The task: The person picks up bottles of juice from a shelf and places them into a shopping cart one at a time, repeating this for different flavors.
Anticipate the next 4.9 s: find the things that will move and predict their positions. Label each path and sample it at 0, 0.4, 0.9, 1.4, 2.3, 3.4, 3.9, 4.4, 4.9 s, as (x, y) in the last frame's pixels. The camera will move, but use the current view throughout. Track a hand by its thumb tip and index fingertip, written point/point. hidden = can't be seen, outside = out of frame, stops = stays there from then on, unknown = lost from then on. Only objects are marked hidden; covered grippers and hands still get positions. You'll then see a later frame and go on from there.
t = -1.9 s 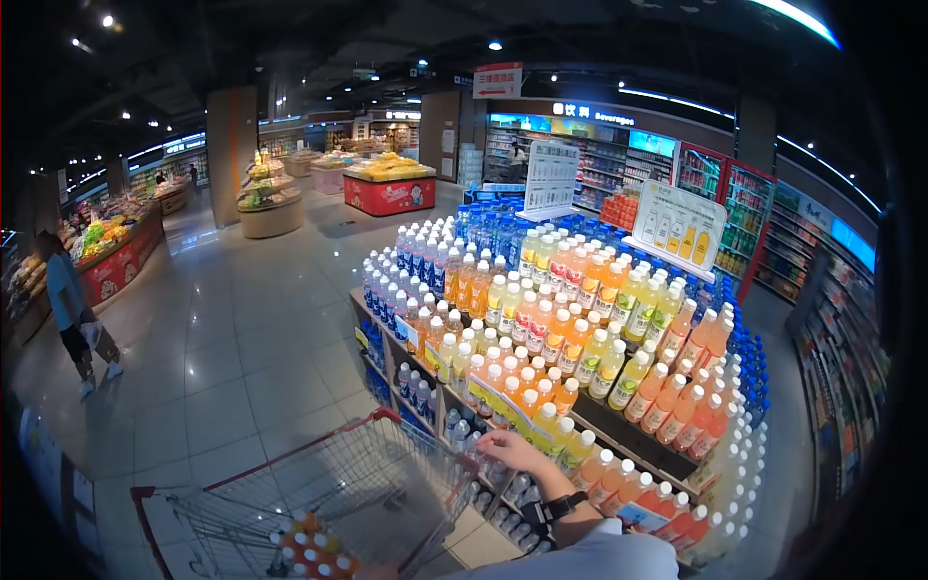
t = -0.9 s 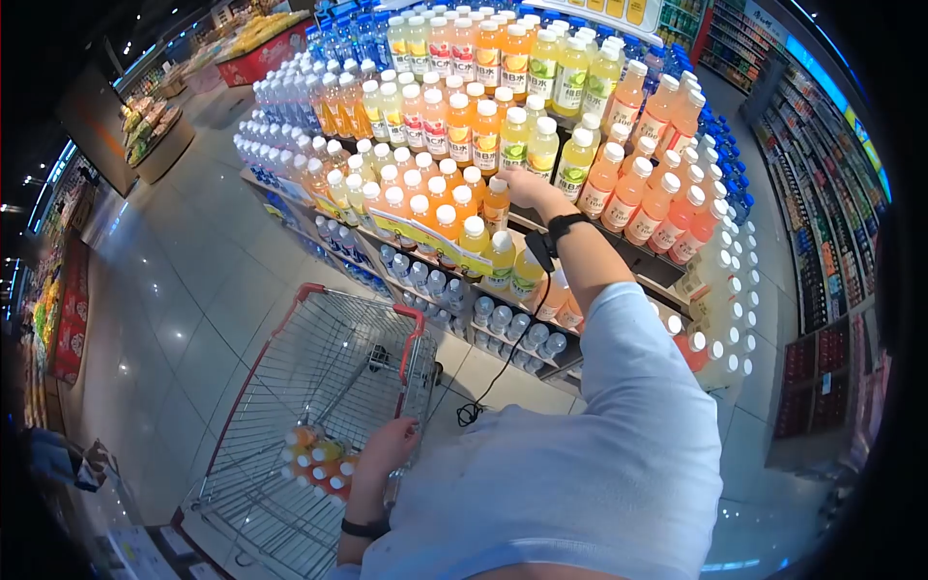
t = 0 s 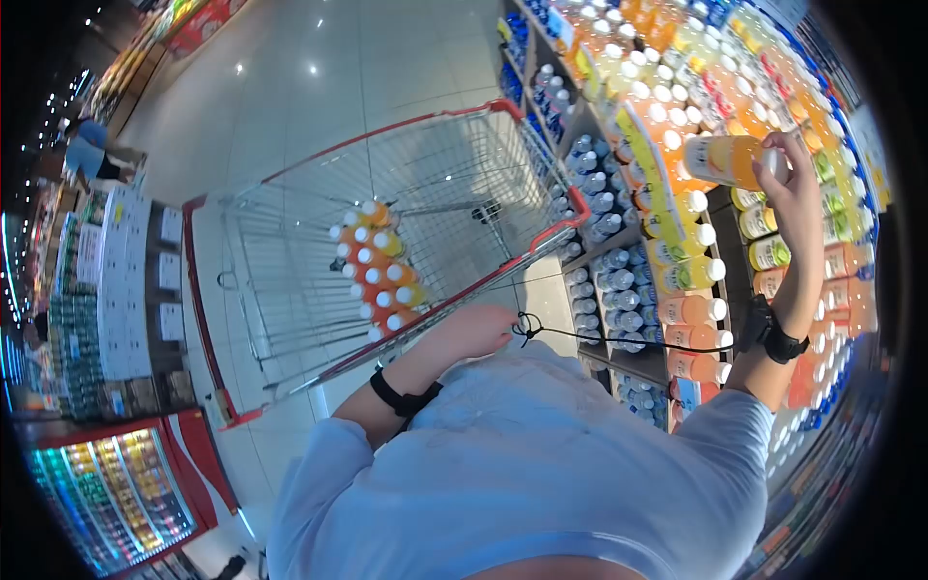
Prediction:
orange juice bottle: (729, 159) (414, 243) (416, 299) stops
orange juice bottle: hidden hidden hidden hidden (702, 175) (422, 240) (424, 280) (427, 273) (427, 273)
left hand: (506, 337)/(509, 324) (441, 363)/(443, 348) (386, 375)/(386, 364) (392, 378)/(395, 362) (519, 340)/(519, 319) (446, 340)/(447, 327) (413, 353)/(413, 342) (481, 305)/(482, 292) (536, 295)/(534, 280)
right hand: (757, 162)/(762, 143) (423, 243)/(420, 230) (414, 302)/(417, 298) (387, 277)/(389, 273) (698, 178)/(691, 162) (423, 243)/(429, 235) (419, 284)/(429, 280) (640, 136)/(643, 124) (715, 165)/(713, 162)

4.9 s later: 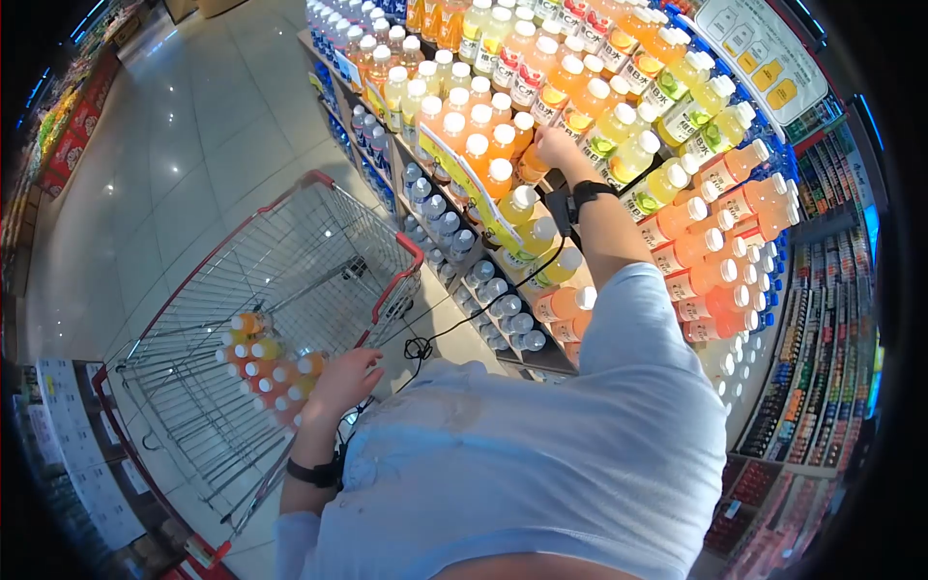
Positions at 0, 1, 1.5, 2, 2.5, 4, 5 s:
orange juice bottle: (534, 162) (277, 348) (286, 353) stops
orange juice bottle: hidden hidden hidden (509, 134) (497, 140) (313, 342) (313, 342)
left hand: (381, 373)/(377, 357) (312, 428)/(310, 416) (292, 412)/(295, 401) (315, 368)/(316, 355) (377, 316)/(380, 306) (262, 352)/(265, 343) (309, 310)/(313, 300)
right hand: (540, 143)/(538, 141) (279, 344)/(276, 339) (260, 339)/(261, 331) (506, 138)/(506, 121) (498, 145)/(492, 134) (280, 306)/(285, 290) (525, 55)/(533, 43)

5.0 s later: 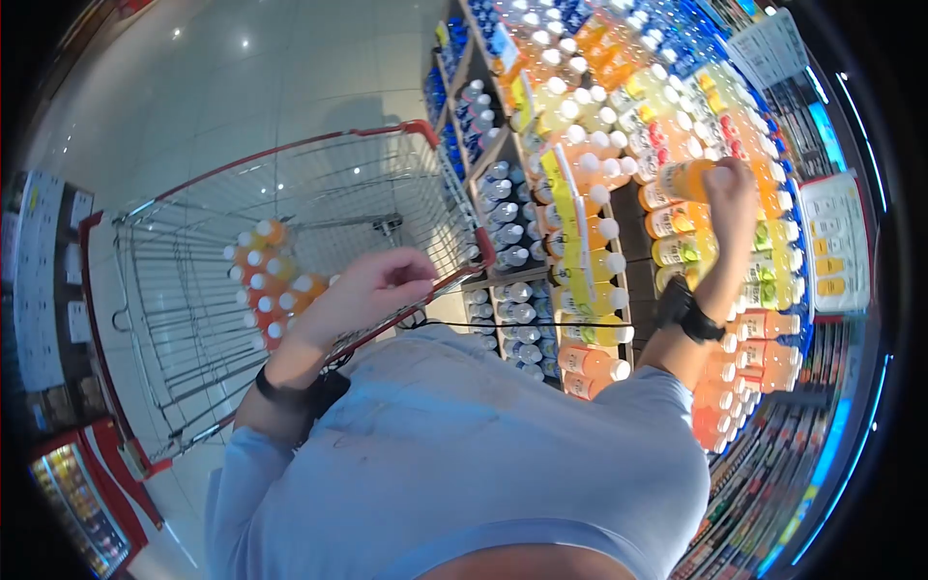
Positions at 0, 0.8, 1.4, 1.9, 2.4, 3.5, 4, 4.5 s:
orange juice bottle: (686, 181) (324, 263) (315, 259) stops
pink peach juice bottle: hidden hidden hidden (606, 173) (644, 169) (293, 246) stops
pink peach juice bottle: hidden hidden hidden hidden hidden hidden (621, 173) (662, 159)
left hand: (428, 287)/(432, 278) (308, 363)/(314, 351) (349, 337)/(355, 327) (447, 321)/(451, 312) (465, 330)/(468, 320) (343, 367)/(351, 353) (441, 347)/(447, 335) (448, 338)/(452, 328)
right hand: (706, 172)/(714, 164) (320, 266)/(319, 255) (376, 206)/(381, 192) (612, 171)/(614, 156) (669, 162)/(677, 147) (308, 221)/(308, 210) (626, 159)/(635, 151) (673, 152)/(677, 147)

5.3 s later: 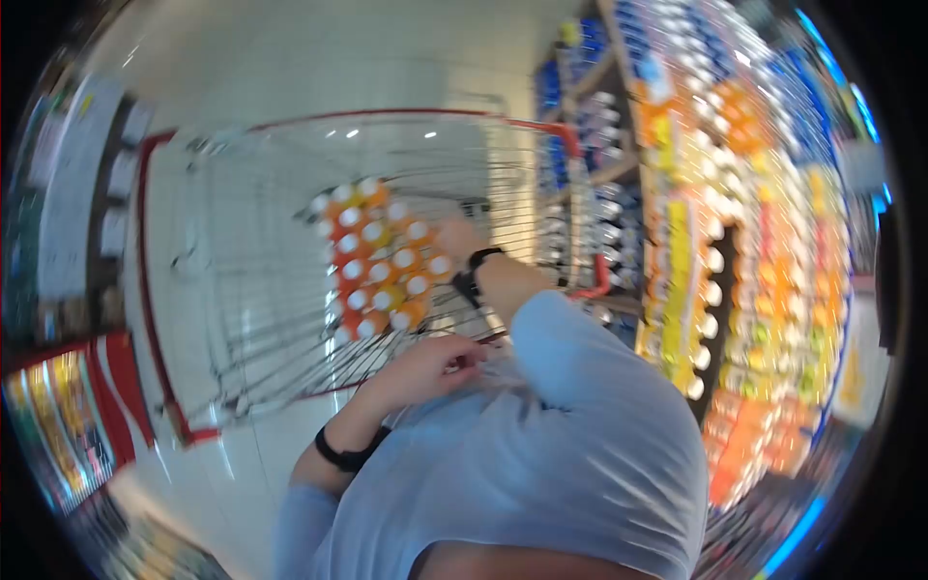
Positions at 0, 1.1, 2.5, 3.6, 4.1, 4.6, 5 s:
red-trimmed wire shopping cart: (370, 246) (370, 246) (370, 246) (370, 246) (370, 246) (387, 120) (371, 95)
pink peach juice bottle: (447, 236) (440, 76) stops
pink peach juice bottle: hidden hidden (705, 203) hidden hidden hidden (446, 149)
left hand: (475, 372)/(482, 360) (604, 359)/(604, 349) (602, 371)/(601, 359) (481, 356)/(476, 336) (456, 295)/(448, 273) (478, 256)/(470, 234) (433, 178)/(422, 160)
right hand: (433, 241)/(434, 233) (779, 212)/(785, 203) (729, 203)/(737, 193) (501, 284)/(498, 276) (455, 271)/(452, 262) (655, 222)/(647, 211) (759, 215)/(758, 213)

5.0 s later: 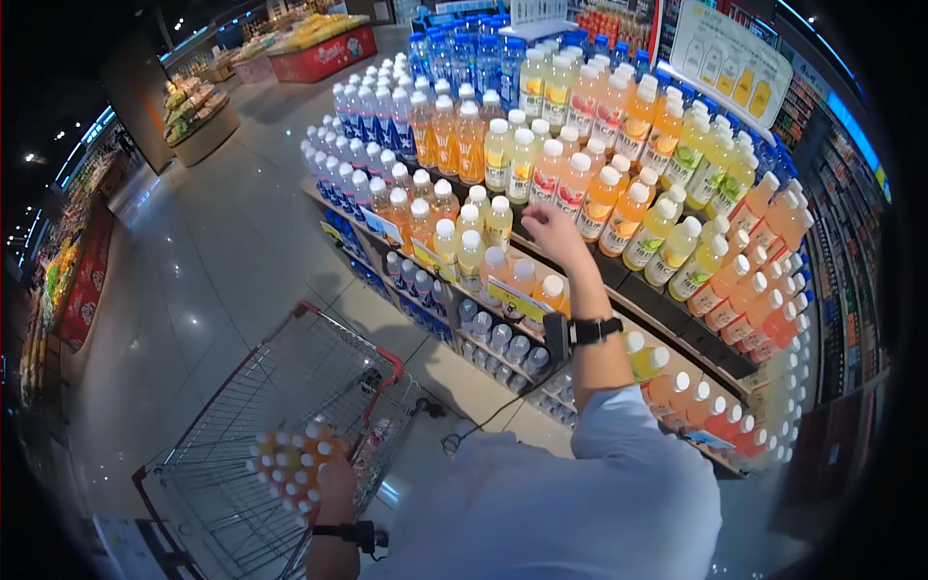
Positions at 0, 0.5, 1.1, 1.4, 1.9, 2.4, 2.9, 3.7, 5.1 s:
red-trimmed wire shopping cart: (283, 435) (272, 410) (268, 399) stops
pink peach juice bottle: hidden hidden (322, 429) (322, 429) (322, 429) (322, 429) (322, 429) (329, 409) (325, 428)
pink peach juice bottle: (377, 435) (377, 435) (377, 435) (377, 435) (377, 435) (377, 435) (351, 417) (298, 341) (281, 353)
pale yellow juice bottle: (499, 220) (496, 226) (355, 236) (291, 344) (279, 363) (270, 364) stops
left hand: (358, 468)/(341, 464) (324, 436)/(295, 429) (316, 415)/(293, 418) (305, 430)/(295, 423) (297, 432)/(298, 427) (299, 429)/(300, 431) (296, 409)/(302, 414) (317, 440)/(321, 437) (288, 385)/(288, 379)
right hand: (523, 224)/(523, 221) (497, 211)/(491, 206) (364, 225)/(355, 208) (284, 336)/(280, 330) (271, 365)/(267, 360) (307, 372)/(310, 372) (316, 418)/(321, 416) (283, 340)/(281, 337) (464, 210)/(472, 192)

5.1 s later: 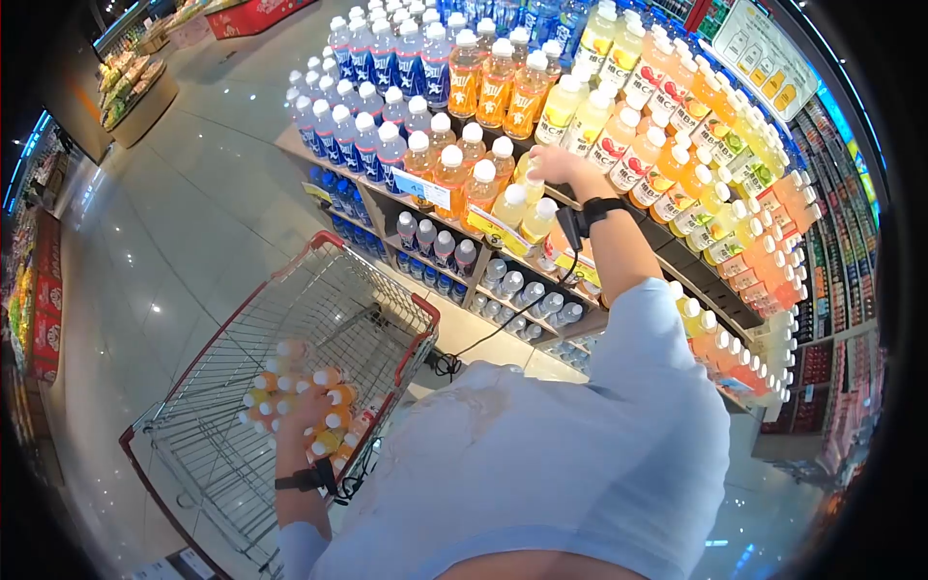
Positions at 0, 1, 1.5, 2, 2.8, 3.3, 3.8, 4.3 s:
red-trimmed wire shopping cart: (290, 384) (295, 404) (293, 412) stops
pale yellow juice bottle: (529, 177) (581, 123) (336, 353) (349, 372) hidden hidden (305, 367) (305, 367)
pale yellow juice bottle: hidden (530, 171) hidden hidden hidden (533, 173) (544, 128) (290, 336)
left hand: (331, 400)/(325, 389) (393, 402)/(385, 397) (401, 448)/(392, 441) (388, 485)/(377, 476) (383, 446)/(373, 433) (414, 406)/(406, 390) (401, 419)/(392, 409) (368, 433)/(359, 435)
right hand: (532, 174)/(533, 152) (596, 103)/(600, 89) (341, 358)/(332, 344) (340, 381)/(334, 369) (298, 325)/(295, 317) (537, 163)/(545, 146) (551, 111)/(559, 93) (296, 318)/(291, 300)

